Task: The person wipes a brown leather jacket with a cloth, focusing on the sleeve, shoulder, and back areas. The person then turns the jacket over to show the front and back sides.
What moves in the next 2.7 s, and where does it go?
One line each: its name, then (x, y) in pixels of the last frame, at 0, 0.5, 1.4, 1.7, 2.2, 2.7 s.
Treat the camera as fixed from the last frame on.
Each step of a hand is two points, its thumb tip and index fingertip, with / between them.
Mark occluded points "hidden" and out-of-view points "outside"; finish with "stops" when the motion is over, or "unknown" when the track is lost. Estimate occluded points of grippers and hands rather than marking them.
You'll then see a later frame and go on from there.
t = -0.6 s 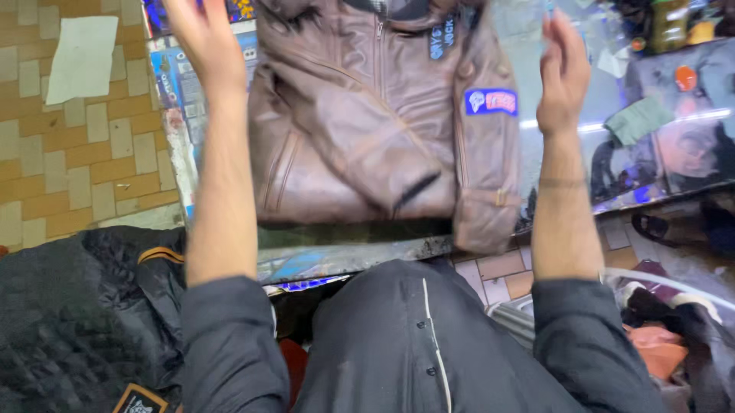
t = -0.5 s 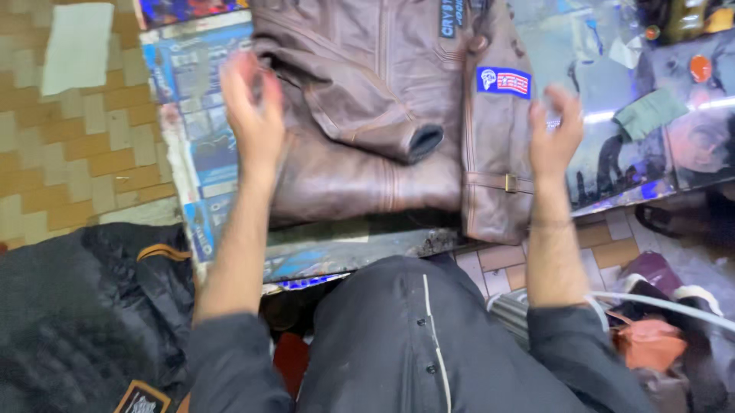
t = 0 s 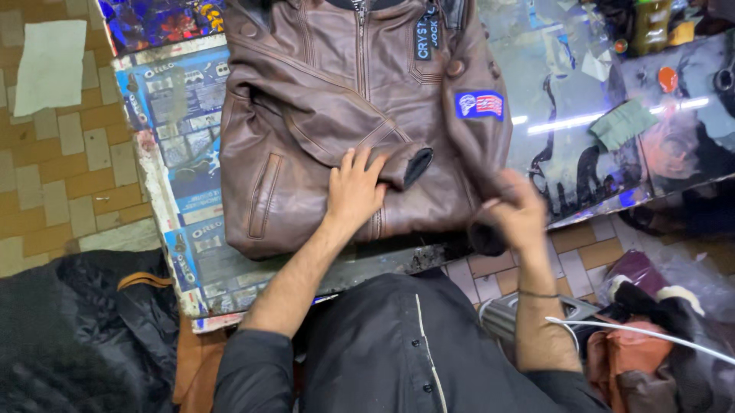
brown leather jacket: (362, 124) (349, 127) (368, 142) (391, 197) (383, 104) (342, 124)
left hand: (382, 186)/(381, 154) (425, 220)/(428, 195) (263, 271)/(264, 244) (223, 218)/(205, 180) (291, 126)/(274, 100) unknown
right hand: (484, 204)/(497, 173) (475, 175)/(463, 124) (494, 237)/(487, 222) (525, 163)/(525, 149) (464, 112)/(482, 85) (444, 152)/(459, 141)

